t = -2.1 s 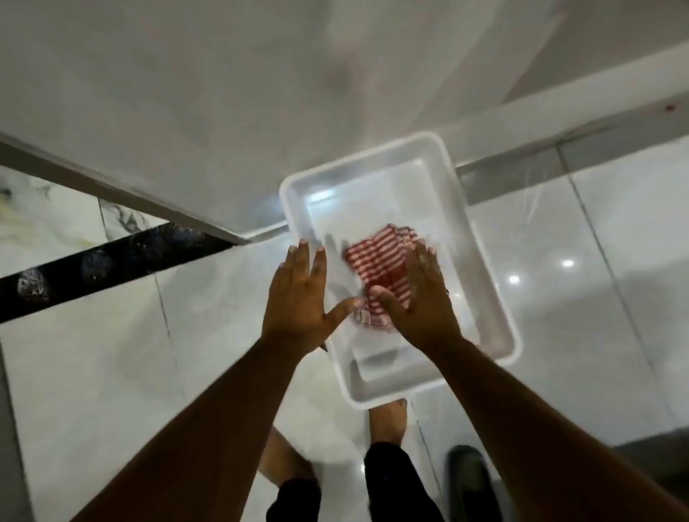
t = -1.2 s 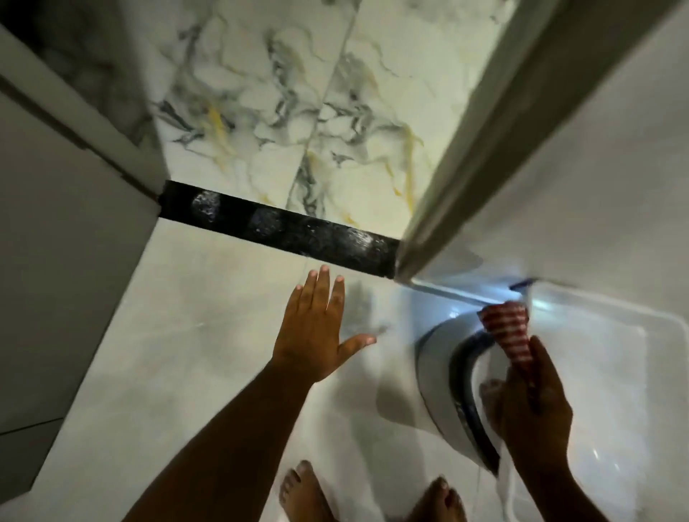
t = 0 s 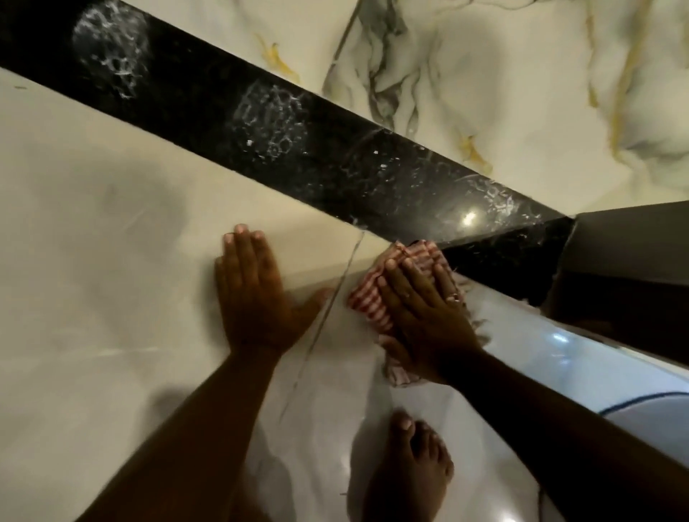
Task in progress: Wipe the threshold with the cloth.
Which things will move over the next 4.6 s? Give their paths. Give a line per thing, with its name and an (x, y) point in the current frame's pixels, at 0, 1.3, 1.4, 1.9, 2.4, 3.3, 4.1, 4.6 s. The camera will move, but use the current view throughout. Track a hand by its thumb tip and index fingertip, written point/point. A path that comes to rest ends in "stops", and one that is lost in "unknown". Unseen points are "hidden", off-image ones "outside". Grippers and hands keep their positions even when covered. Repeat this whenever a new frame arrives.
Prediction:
red and white checkered cloth: (407, 296) (480, 212) (514, 218) (535, 193) (522, 225) (391, 221) (438, 186) (394, 158)
left hand: (325, 283)/(253, 235) (323, 284)/(252, 230) (323, 284)/(252, 230) (322, 287)/(252, 231) (322, 282)/(252, 229) (255, 230)/(168, 189) (257, 229)/(168, 187) (254, 237)/(169, 182)
right hand: (381, 329)/(384, 278) (462, 221)/(485, 182) (490, 218)/(528, 188) (531, 183)/(569, 166) (503, 234)/(543, 205) (373, 241)/(373, 196) (416, 192)/(445, 158) (370, 162)/(391, 125)

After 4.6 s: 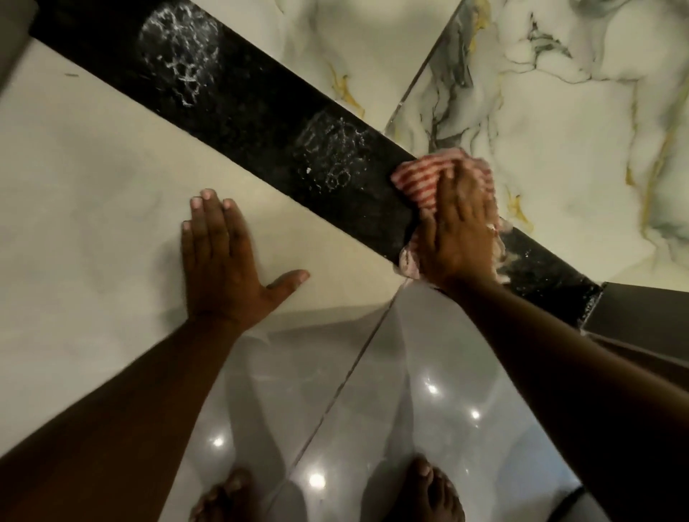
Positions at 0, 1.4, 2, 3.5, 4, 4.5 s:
red and white checkered cloth: (450, 207) (276, 174) (262, 145) (160, 96) (139, 78) outside
left hand: (303, 266)/(225, 198) (207, 233)/(123, 163) (209, 235)/(124, 162) (201, 229)/(132, 173) (201, 228)/(131, 171) (205, 232)/(126, 167)
right hand: (427, 208)/(450, 174) (258, 197)/(261, 153) (247, 165)/(242, 126) (138, 125)/(131, 86) (112, 110)/(108, 60) outside

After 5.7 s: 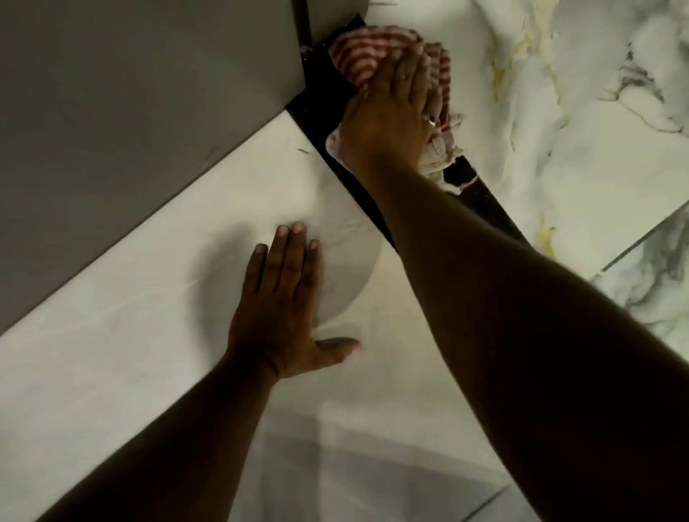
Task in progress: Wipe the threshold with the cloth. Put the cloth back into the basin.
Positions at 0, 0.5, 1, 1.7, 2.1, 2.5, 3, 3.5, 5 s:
red and white checkered cloth: (398, 92) (441, 154) (495, 225) (516, 344) (535, 306) (581, 356) (598, 439) outside outside
left hand: (356, 336)/(308, 240) (355, 335)/(306, 241) (360, 334)/(307, 240) (424, 399)/(361, 320) (510, 451)/(439, 369) (496, 446)/(445, 371) (508, 453)/(446, 370) outside/(529, 446) unknown
right hand: (358, 96)/(395, 57) (409, 150)/(446, 119) (462, 221)/(499, 191) (492, 369)/(492, 317) (512, 335)/(518, 285) (550, 372)/(565, 327) (561, 456)/(573, 410) outside/(667, 503) outside

